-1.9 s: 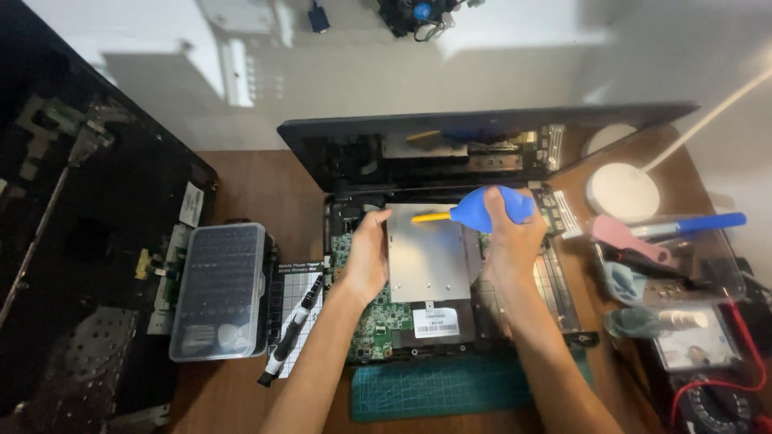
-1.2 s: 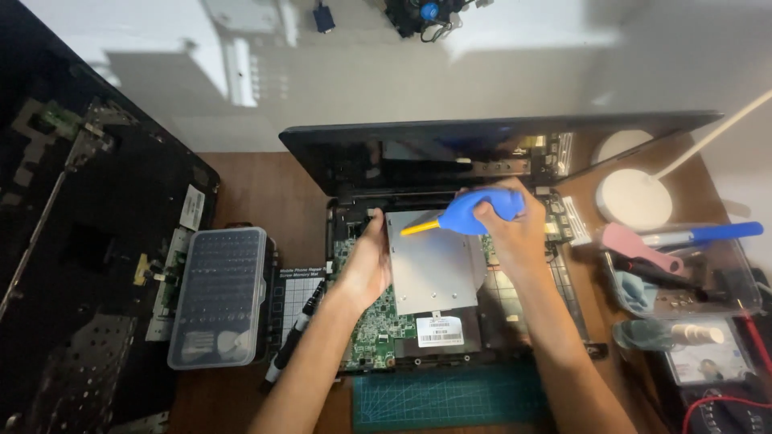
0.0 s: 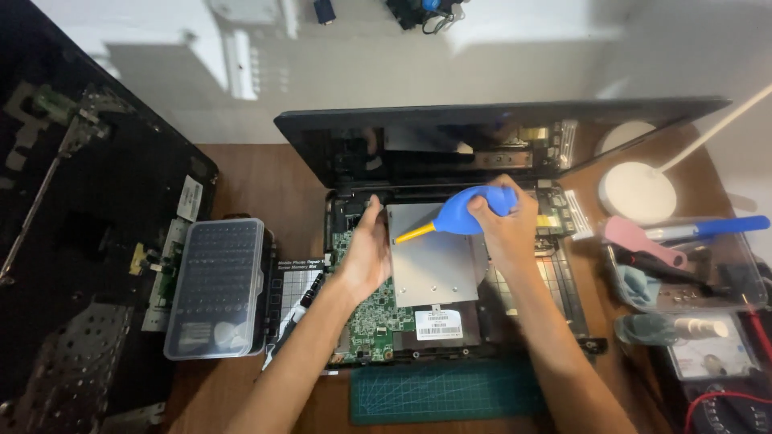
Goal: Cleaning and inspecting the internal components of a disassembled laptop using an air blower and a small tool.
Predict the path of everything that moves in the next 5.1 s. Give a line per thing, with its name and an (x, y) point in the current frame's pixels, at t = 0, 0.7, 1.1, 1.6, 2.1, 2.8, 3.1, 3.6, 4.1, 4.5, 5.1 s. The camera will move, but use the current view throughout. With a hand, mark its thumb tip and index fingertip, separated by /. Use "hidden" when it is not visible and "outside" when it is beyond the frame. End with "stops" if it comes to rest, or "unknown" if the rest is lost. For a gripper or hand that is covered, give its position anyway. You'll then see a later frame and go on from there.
blue air blower with yellow nozzle: (466, 211) (462, 210) (482, 203) (527, 191) (539, 200) (537, 205) (538, 207) (548, 207) (559, 204) (556, 209) (558, 215)
left hand: (373, 196)/(405, 205) (377, 195)/(408, 204) (380, 191)/(413, 202) (381, 196)/(412, 205) (387, 198)/(410, 205) (395, 202)/(406, 208) stops
right hand: (466, 198)/(483, 206) (462, 195)/(481, 205) (496, 178)/(489, 181) (538, 171)/(540, 174) (549, 180)/(557, 193) (532, 201)/(552, 186) (534, 205)/(552, 192) (541, 194)/(561, 188) (546, 188)/(570, 192) (541, 190)/(570, 199) (545, 198)/(574, 204)

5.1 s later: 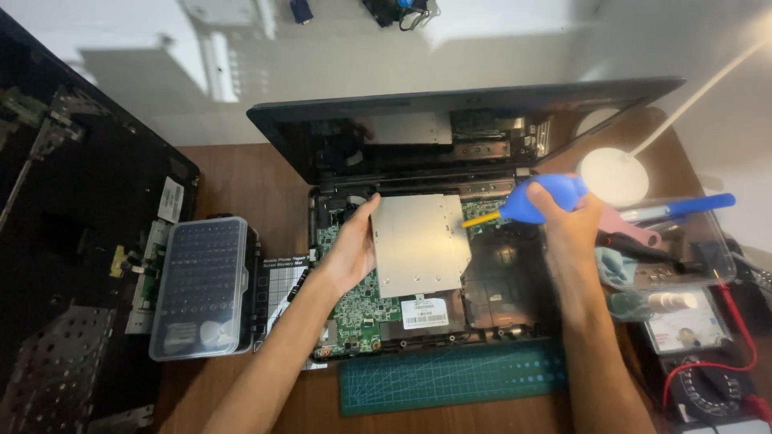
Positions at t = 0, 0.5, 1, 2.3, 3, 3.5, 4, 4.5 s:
blue air blower with yellow nozzle: (534, 200) (535, 202) (537, 205) (513, 222) (482, 215) (491, 198) (513, 194) (502, 203)
right hand: (521, 185)/(549, 189) (524, 187)/(549, 193) (525, 185)/(548, 191) (501, 193)/(515, 201) (496, 203)/(498, 185) (502, 199)/(512, 169) (493, 203)/(551, 163) (479, 213)/(512, 185)

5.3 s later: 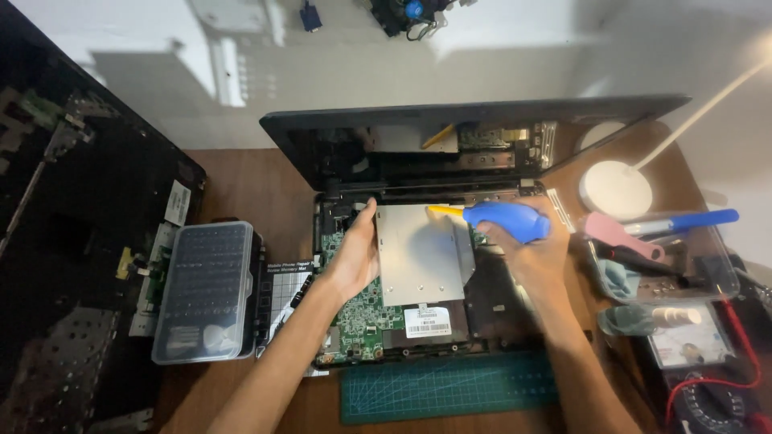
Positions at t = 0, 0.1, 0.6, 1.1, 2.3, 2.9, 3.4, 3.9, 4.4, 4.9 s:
blue air blower with yellow nozzle: (499, 219) (496, 217) (491, 224) (475, 225) (461, 219) (456, 218) (451, 222) (453, 224) (460, 218) (482, 211)
left hand: (379, 200)/(399, 207) (376, 200)/(397, 208) (374, 200)/(399, 206) (375, 204)/(399, 211) (364, 201)/(403, 206) (351, 201)/(379, 196) (345, 198)/(384, 198) (345, 197)/(384, 198) (349, 200)/(386, 199) (355, 197)/(383, 198)
right hand: (481, 221)/(512, 202) (469, 230)/(506, 197) (470, 232)/(501, 203) (456, 257)/(476, 200) (448, 228)/(465, 215) (438, 236)/(456, 201) (435, 239)/(449, 205) (436, 236)/(459, 228) (440, 232)/(457, 199) (459, 211)/(473, 191)

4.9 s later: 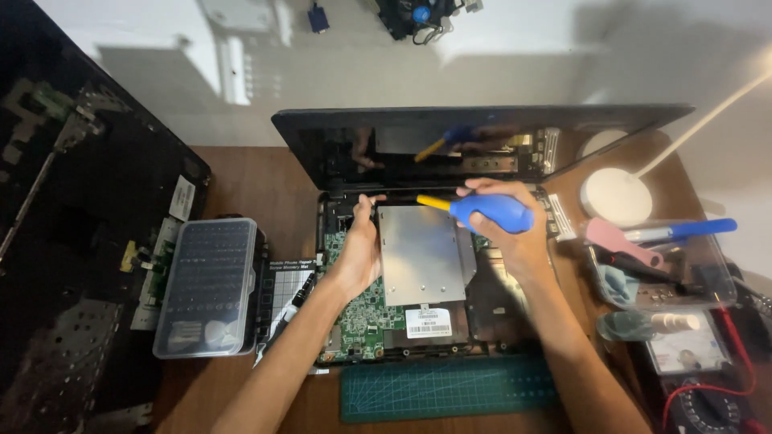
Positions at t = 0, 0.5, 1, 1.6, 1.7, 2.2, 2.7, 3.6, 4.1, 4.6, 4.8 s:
blue air blower with yellow nozzle: (485, 212) (485, 218) (480, 220) (477, 225) (478, 221) (480, 217) (484, 221) (471, 225) (474, 225) (479, 215) (479, 215)
left hand: (359, 197)/(386, 198) (360, 198)/(386, 198) (365, 198)/(384, 199) (370, 200)/(384, 201) stops
right hand: (462, 212)/(477, 193) (468, 212)/(481, 198) (464, 215)/(486, 212) (468, 214)/(490, 222) (464, 214)/(484, 214) (464, 214)/(471, 196) (485, 208)/(497, 215) (483, 211)/(469, 196) (463, 233)/(476, 197) (466, 219)/(473, 211) (463, 218)/(472, 209)

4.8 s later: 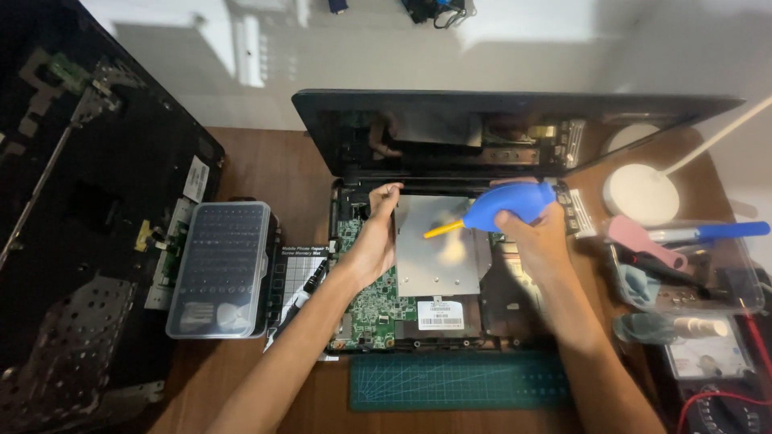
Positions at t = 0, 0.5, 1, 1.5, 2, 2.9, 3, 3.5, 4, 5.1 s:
blue air blower with yellow nozzle: (501, 207) (487, 216) (494, 214) (534, 200) (559, 204) (543, 193) (541, 193) (541, 197) (528, 205) (516, 207)
right hand: (484, 210)/(493, 202) (480, 226)/(494, 208) (488, 210)/(506, 206) (529, 184)/(547, 189) (540, 197)/(575, 195) (529, 176)/(545, 172) (533, 179)/(547, 190) (537, 174)/(539, 193) (507, 190)/(524, 197) (494, 202)/(524, 182)

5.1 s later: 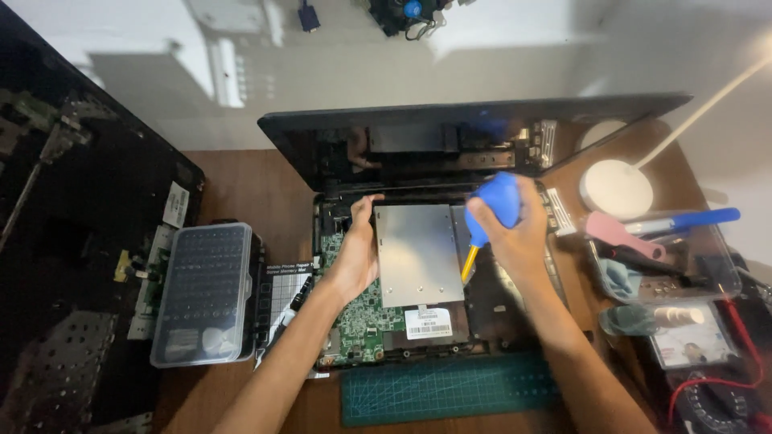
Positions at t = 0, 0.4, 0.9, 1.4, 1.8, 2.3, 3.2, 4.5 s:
blue air blower with yellow nozzle: (491, 210) (528, 201) (514, 201) (519, 207) (518, 202) (517, 203) (505, 203) (519, 198)
right hand: (469, 206)/(496, 184) (520, 191)/(556, 183) (490, 188)/(528, 169) (479, 196)/(527, 191) (487, 191)/(526, 192) (495, 189)/(531, 192) (485, 193)/(513, 184) (496, 183)/(528, 183)

